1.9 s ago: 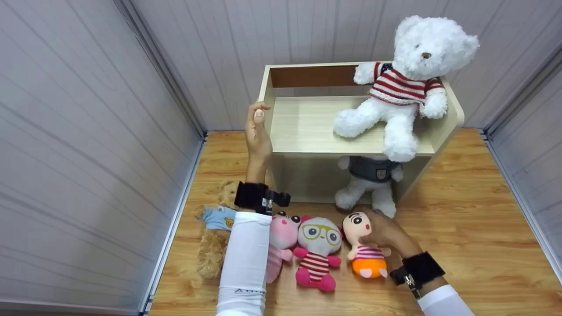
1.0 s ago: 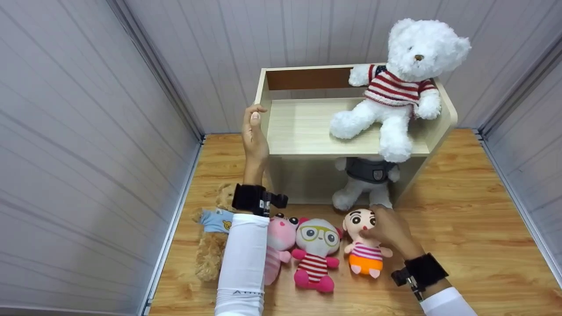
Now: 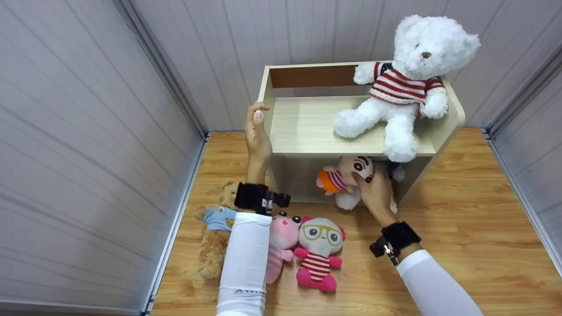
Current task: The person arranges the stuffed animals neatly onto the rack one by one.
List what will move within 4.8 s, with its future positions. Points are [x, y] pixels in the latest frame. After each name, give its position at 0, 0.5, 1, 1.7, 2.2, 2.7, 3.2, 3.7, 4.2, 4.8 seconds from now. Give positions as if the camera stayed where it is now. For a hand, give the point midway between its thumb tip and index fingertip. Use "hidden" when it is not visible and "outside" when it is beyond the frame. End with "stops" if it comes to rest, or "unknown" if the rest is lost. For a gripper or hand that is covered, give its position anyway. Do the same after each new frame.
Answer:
left hand: [261, 110] [261, 110] [262, 110] [262, 110] [261, 109] [261, 110] [262, 110] [262, 110] [261, 108] [249, 130]
right hand: [359, 166] [350, 168] [350, 169] [396, 166] [452, 118] [450, 108] [443, 102] [441, 95] stops

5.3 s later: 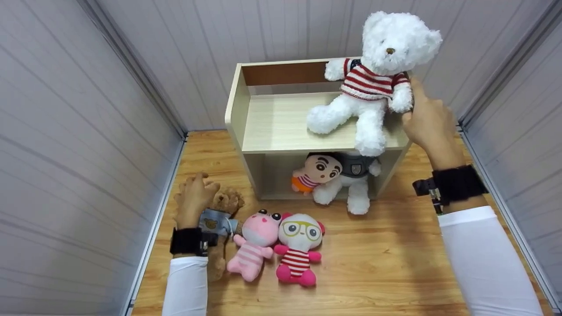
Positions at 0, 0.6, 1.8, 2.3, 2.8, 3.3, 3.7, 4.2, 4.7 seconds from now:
brown teddy bear in blue shirt: [219, 229] [218, 230] [243, 255] [255, 251] [264, 235] [277, 201] [280, 190] [284, 182] [286, 175]
left hand: [210, 178] [206, 223] [234, 247] [247, 243] [256, 226] [264, 196] [259, 184] [264, 180] [268, 172]

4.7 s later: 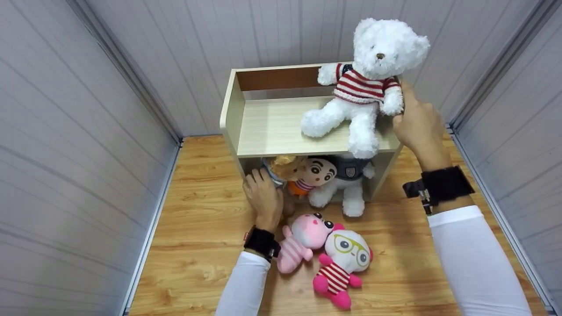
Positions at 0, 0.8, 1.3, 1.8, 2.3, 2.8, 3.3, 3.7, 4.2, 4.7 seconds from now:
left hand: [264, 175] [271, 162] [272, 159] [271, 157] [270, 157] [271, 158] [276, 168] [289, 188] [300, 218] [303, 223]

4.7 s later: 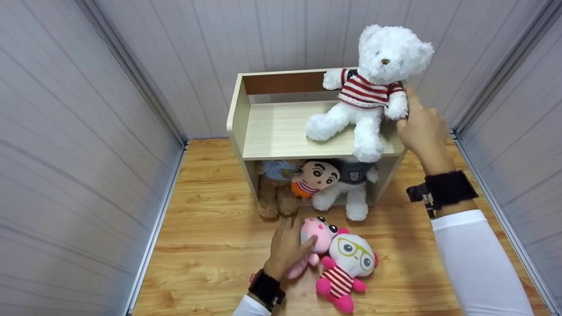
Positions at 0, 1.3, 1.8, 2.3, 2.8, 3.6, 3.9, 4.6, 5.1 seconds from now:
pink frog plush: [311, 243] [311, 242] [308, 239] [308, 232] [307, 235] [315, 217] [312, 201] [297, 162] [281, 128]
left hand: [307, 227] [310, 231] [303, 225] [299, 221] [298, 226] [304, 210] [301, 197] [284, 160] [268, 130]

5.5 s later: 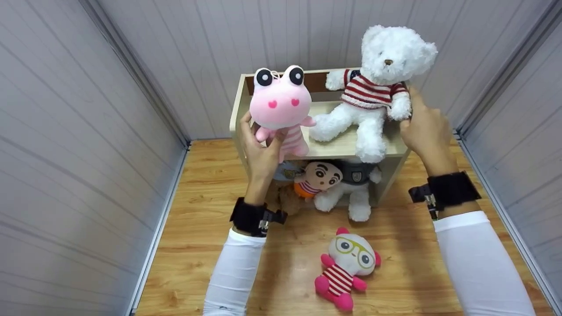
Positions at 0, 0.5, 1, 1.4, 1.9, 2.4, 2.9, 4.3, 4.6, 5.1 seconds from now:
pink frog plush: [283, 115] [283, 105] [291, 98] [293, 92] [303, 84] [304, 83] [295, 85] [308, 84] [313, 87] [315, 85]
left hand: [268, 117] [271, 107] [278, 99] [278, 94] [286, 92] [290, 99] [283, 102] [290, 104] stops

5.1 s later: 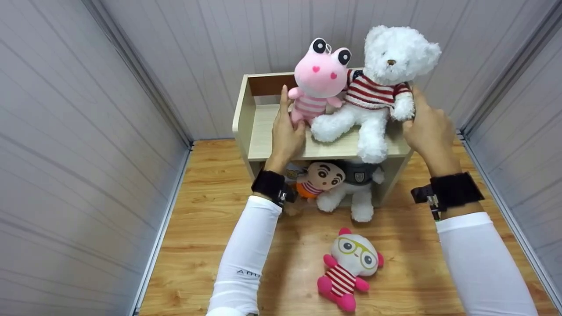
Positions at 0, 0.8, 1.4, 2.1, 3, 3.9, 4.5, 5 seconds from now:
panda plush with yellow glasses: [349, 268] [349, 268] [349, 268] [350, 269] [350, 268] [341, 219] [312, 155] [286, 119]
left hand: [290, 103] [298, 138] [353, 225] [358, 249] [355, 254] [335, 203] [299, 140] [275, 105]

